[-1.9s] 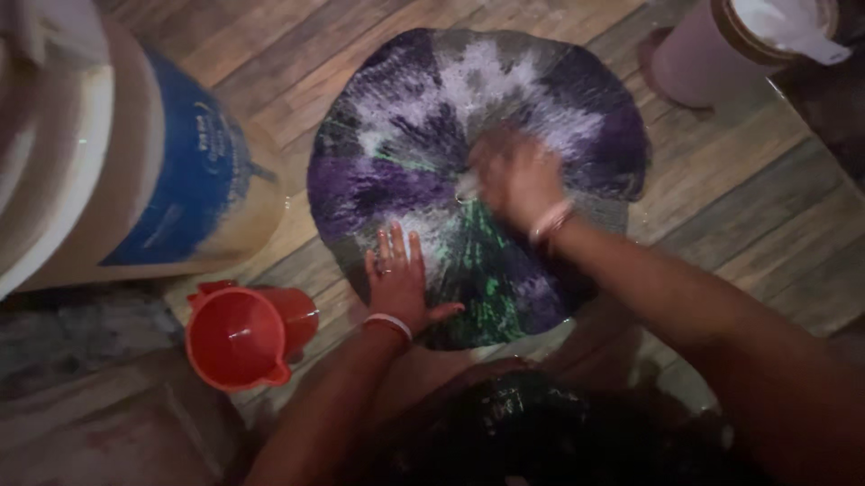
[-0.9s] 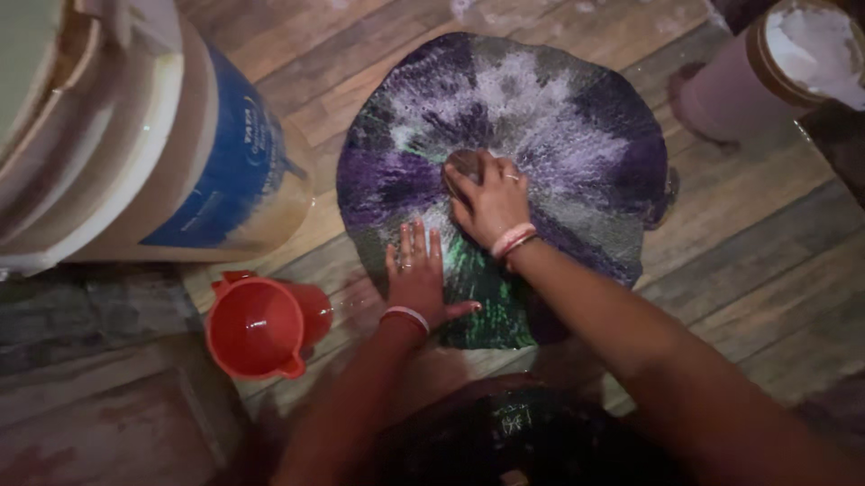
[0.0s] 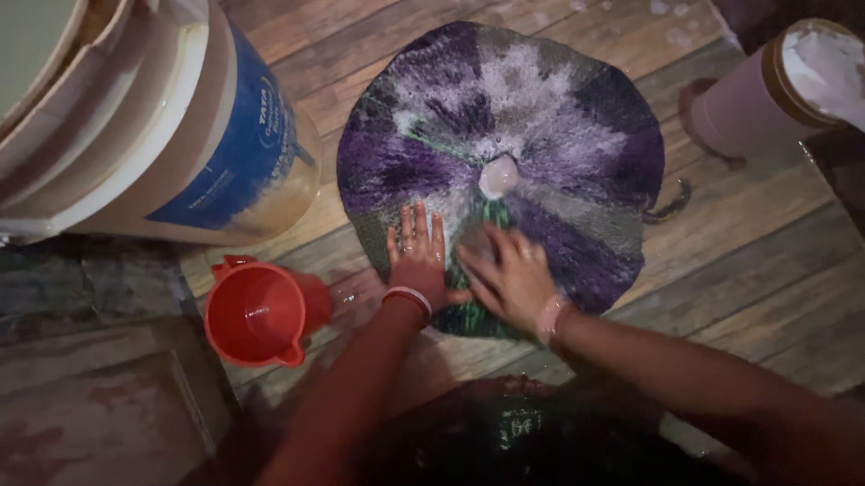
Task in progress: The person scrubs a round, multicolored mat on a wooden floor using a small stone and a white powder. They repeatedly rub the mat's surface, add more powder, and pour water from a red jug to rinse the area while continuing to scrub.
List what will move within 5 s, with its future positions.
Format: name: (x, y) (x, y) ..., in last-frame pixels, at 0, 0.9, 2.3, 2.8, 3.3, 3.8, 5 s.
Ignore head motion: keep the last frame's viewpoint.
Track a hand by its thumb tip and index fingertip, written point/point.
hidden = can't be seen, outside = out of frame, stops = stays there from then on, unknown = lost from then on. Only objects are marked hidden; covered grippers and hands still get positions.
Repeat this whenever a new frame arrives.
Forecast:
round purple, green and grey mat: (500, 178) (471, 131) (480, 135) (482, 133) (486, 143) (468, 134) (464, 138)
small dark scrubbing stone: (478, 251) (456, 227) (484, 260) (531, 159) (471, 225) (516, 179) (486, 250)
left hand: (468, 294)/(430, 210) (440, 247)/(421, 205) (494, 296)/(442, 221) (486, 286)/(435, 211) (421, 222)/(412, 165) (506, 273)/(441, 213) (491, 290)/(442, 214)
right hand: (475, 286)/(457, 251) (450, 252)/(452, 215) (484, 286)/(473, 243) (515, 191)/(519, 151) (459, 240)/(469, 203) (506, 198)/(515, 161) (488, 275)/(478, 238)

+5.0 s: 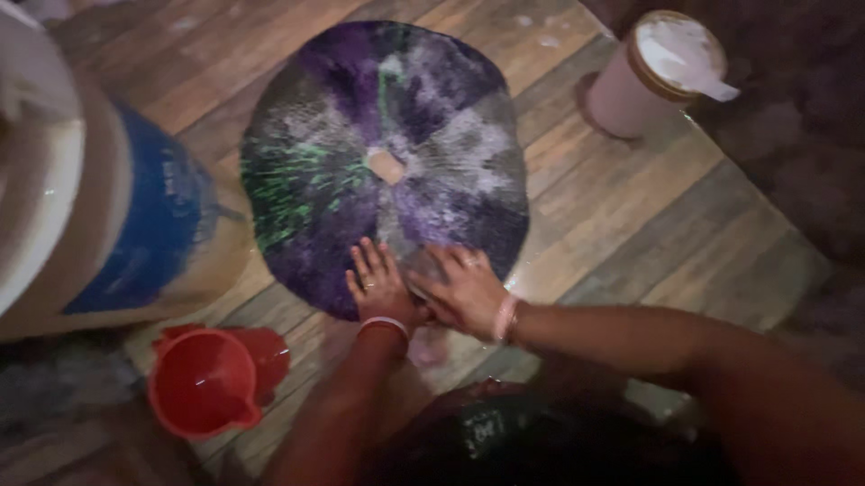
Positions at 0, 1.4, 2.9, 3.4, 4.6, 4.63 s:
small dark scrubbing stone: (426, 270) (426, 252) (461, 155) (430, 225) (430, 159) (424, 163)
left hand: (442, 307)/(380, 243) (430, 316)/(378, 249) (405, 312)/(378, 229) (423, 317)/(349, 253) (430, 326)/(360, 275) (430, 326)/(359, 275)
right hand: (433, 293)/(415, 260) (435, 273)/(423, 237) (457, 175)/(453, 138) (424, 256)/(416, 217) (416, 194)/(419, 164) (415, 198)/(416, 166)

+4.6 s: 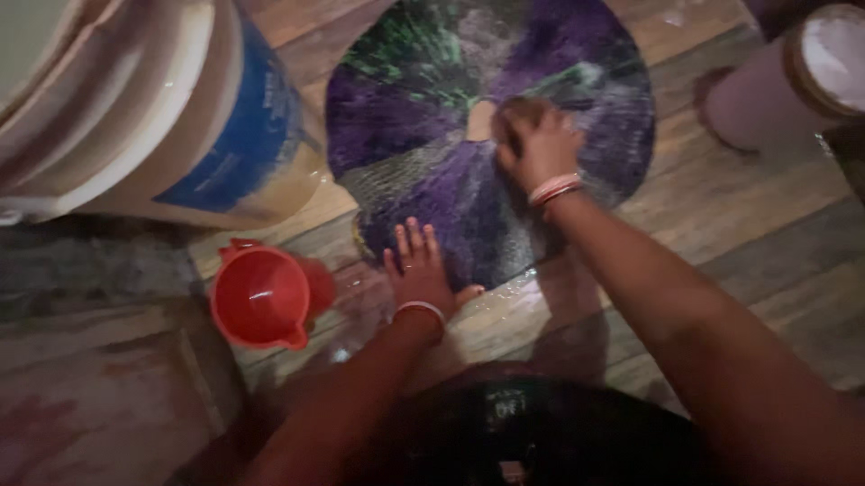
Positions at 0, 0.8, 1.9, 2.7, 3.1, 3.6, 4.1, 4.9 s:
round purple, green and grey mat: (484, 124) (481, 126) (475, 126) (474, 127) (479, 133) (469, 132) (458, 107) (458, 124)
small dark scrubbing stone: (516, 124) (500, 228) (477, 248) (555, 186) (489, 248) (584, 161) (523, 224) (515, 189)
left hand: (482, 291)/(423, 225) (485, 288)/(426, 223) (468, 287)/(451, 210) (474, 294)/(452, 214) (472, 295)/(453, 216) (487, 251)/(445, 190) (444, 190)/(447, 144) (449, 238)/(399, 193)
right hand: (497, 158)/(506, 125) (504, 256)/(493, 216) (468, 277)/(466, 235) (549, 207)/(558, 189) (505, 265)/(491, 232) (564, 189)/(574, 150) (511, 255)/(509, 213) (500, 222)/(504, 176)

